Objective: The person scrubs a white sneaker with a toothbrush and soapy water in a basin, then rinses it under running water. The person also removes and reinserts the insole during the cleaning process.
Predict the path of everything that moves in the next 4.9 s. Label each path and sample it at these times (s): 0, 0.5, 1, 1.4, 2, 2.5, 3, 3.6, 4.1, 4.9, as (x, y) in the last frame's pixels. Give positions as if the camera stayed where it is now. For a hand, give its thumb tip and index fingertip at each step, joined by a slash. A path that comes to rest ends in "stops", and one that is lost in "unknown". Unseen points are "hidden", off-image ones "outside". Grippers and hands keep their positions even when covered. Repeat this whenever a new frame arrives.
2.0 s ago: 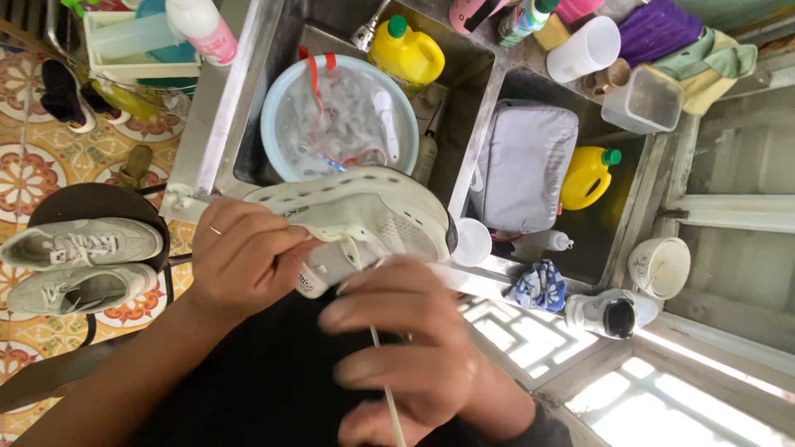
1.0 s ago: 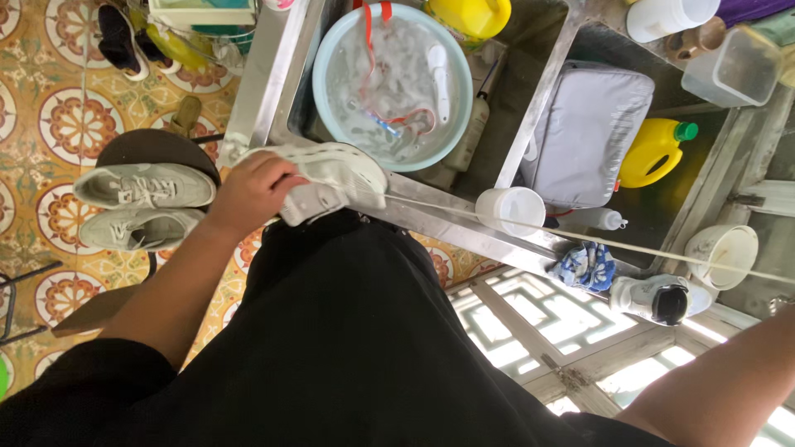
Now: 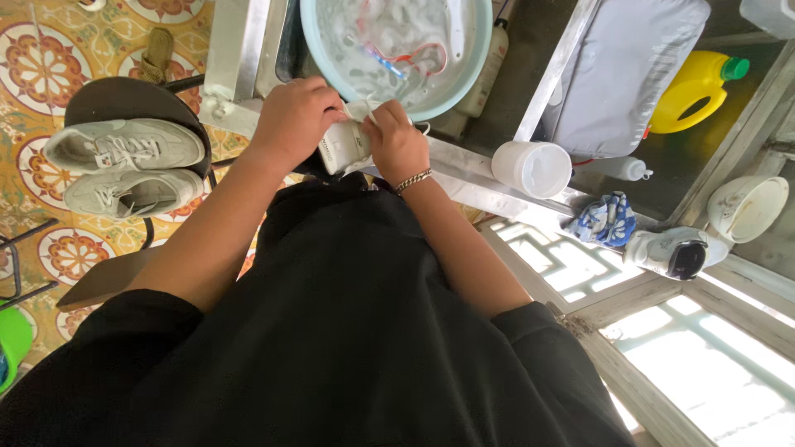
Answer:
white mesh sneaker with black lining: (342, 139) (345, 143) (344, 138) (342, 143) (352, 139) (359, 140) (343, 140) (334, 139) (339, 144) (342, 134)
white shoelace: (404, 124) (401, 123) (420, 127) (415, 130) (421, 133) (383, 134) (370, 127) (360, 127) (382, 132) (394, 122)
left hand: (345, 116)/(335, 112) (350, 113)/(340, 112) (329, 110)/(318, 113) (329, 114)/(318, 113) (350, 147)/(350, 123) (353, 131)/(323, 126) (328, 93)/(306, 105) (306, 89)/(291, 110) (352, 135)/(350, 128) (331, 122)/(318, 119)
right hand: (366, 124)/(374, 120) (373, 113)/(385, 137) (414, 129)/(415, 145) (421, 140)/(424, 155) (427, 125)/(413, 138) (412, 126)/(406, 138) (388, 126)/(389, 125) (387, 128)/(387, 123) (391, 133)/(387, 130) (410, 138)/(420, 165)

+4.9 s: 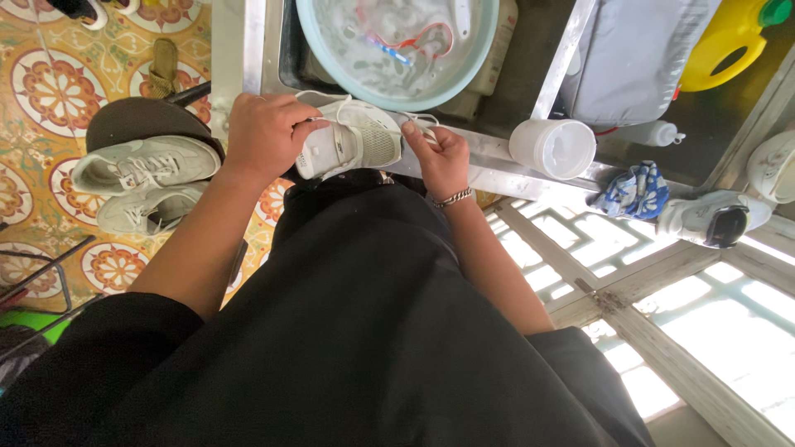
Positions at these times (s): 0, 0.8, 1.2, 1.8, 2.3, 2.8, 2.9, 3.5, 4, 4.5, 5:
white mesh sneaker with black lining: (338, 134) (268, 124) (283, 140) (289, 139) (302, 130) (311, 138) (311, 139) (306, 145) (307, 148) (311, 143) (303, 142)
white shoelace: (391, 114) (544, 170) (477, 151) (347, 116) (360, 114) (363, 114) (362, 114) (361, 115) (362, 119) stops
left hand: (325, 123)/(312, 121) (219, 100)/(215, 93) (262, 117)/(254, 110) (289, 120)/(281, 111) (309, 121)/(300, 122) (301, 119)/(299, 115) (301, 121)/(300, 113) (311, 120)/(304, 118) (315, 124)/(306, 125) (310, 124)/(307, 119) (304, 118)/(300, 122)
right hand: (410, 129)/(423, 157) outside (604, 194)/(585, 184) (312, 118)/(318, 114) (318, 117)/(331, 117) (325, 117)/(335, 115) (324, 118)/(332, 113) (324, 117)/(335, 116) (329, 121)/(337, 113) stops

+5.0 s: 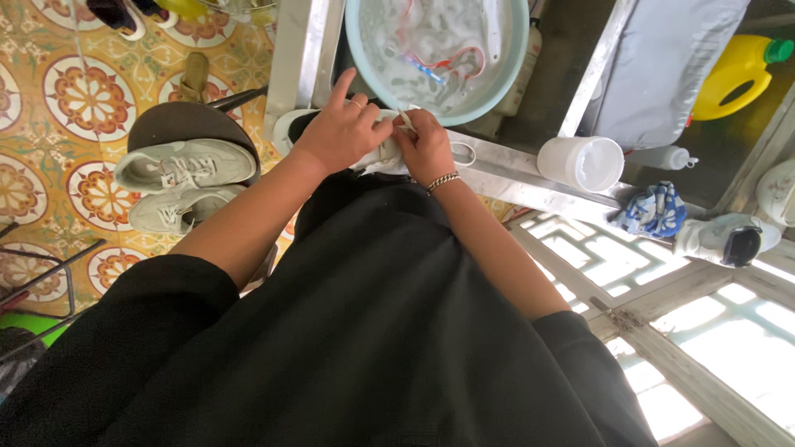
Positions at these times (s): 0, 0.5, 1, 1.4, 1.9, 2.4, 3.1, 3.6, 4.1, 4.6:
left hand: (373, 124)/(368, 128) (379, 129)/(375, 124) (373, 120)/(370, 120) (377, 117)/(376, 114) (379, 127)/(386, 108) (380, 113)/(379, 112) (386, 105)/(383, 105) (398, 120)/(398, 116) (398, 134)/(396, 134) (398, 133)/(400, 131)
right hand: (394, 131)/(400, 123) (395, 130)/(402, 125) (399, 126)/(406, 125) (398, 126)/(407, 122) (395, 130)/(405, 136) (402, 119)/(407, 130) (396, 137)/(410, 152) (402, 150)/(415, 153) (407, 143)/(415, 143) (408, 148)/(419, 150)

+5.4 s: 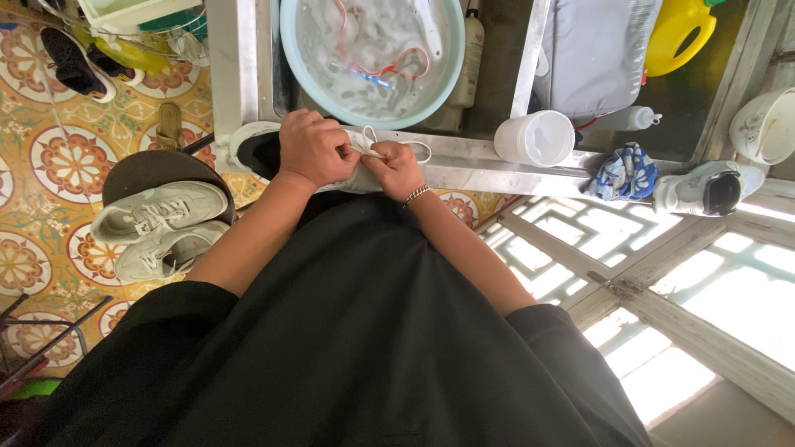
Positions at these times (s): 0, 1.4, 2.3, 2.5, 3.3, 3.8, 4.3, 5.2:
white mesh sneaker with black lining: (317, 156) (318, 151) (312, 125) (313, 108) (305, 107) (309, 111) (309, 119) (289, 115)
white shoelace: (378, 147) (373, 131) (429, 120) (456, 55) (408, 30) stops
left hand: (346, 146)/(338, 151) (331, 123)/(329, 122) (294, 99)/(289, 90) (290, 122)/(284, 103) (286, 154)/(296, 138) (285, 156)/(292, 145) (283, 155)/(295, 139) (271, 159)/(275, 146)
right hand: (365, 159)/(374, 164) (347, 133)/(355, 132) (452, 85)/(444, 107) (488, 27)/(471, 45) (466, 156)/(467, 147) (448, 178)/(431, 174) (399, 198)/(386, 205) (497, 199)/(489, 201)

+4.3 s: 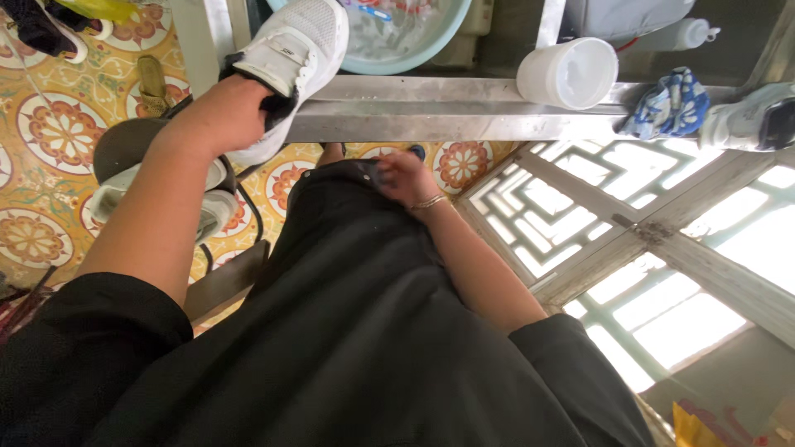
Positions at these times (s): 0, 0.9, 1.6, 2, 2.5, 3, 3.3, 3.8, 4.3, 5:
white mesh sneaker with black lining: (286, 65) (266, 63) (248, 69) (234, 94) (230, 106) (239, 93) (237, 75) (240, 64) (349, 5) outside
left hand: (260, 110)/(273, 91) (250, 116)/(254, 100) (237, 138)/(245, 132) (233, 156)/(226, 157) (228, 165)/(223, 166) (237, 151)/(232, 154) (243, 141)/(234, 149) (239, 132)/(235, 137) (340, 62)/(342, 22) outside
right hand: (395, 151)/(382, 160) (506, 144)/(497, 148) (418, 11)/outside (386, 42)/(405, 25) (382, 35)/(403, 22) (386, 34)/(404, 30) (386, 27)/(407, 25) outside (473, 6)/outside (654, 55)/(648, 37)

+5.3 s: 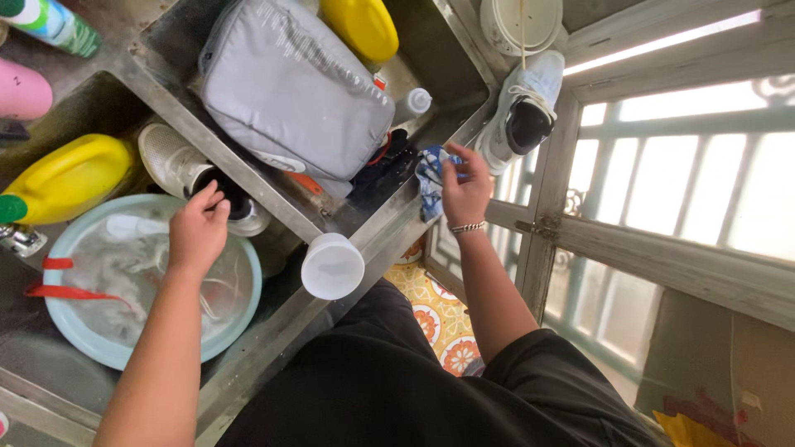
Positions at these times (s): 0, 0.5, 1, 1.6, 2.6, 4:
white and pale blue laced sneaker: (522, 114) (536, 100) (389, 301) outside outside outside
white scrub brush: (134, 227) (134, 227) (134, 227) (134, 227) (134, 227) (134, 204)
left hand: (225, 202)/(217, 189) (231, 275)/(228, 255) (201, 379)/(196, 361) outside outside outside
right hand: (445, 163)/(452, 146) (514, 142)/(533, 130) (463, 235)/(487, 213) outside (227, 375)/(224, 365) (183, 198)/(164, 176)

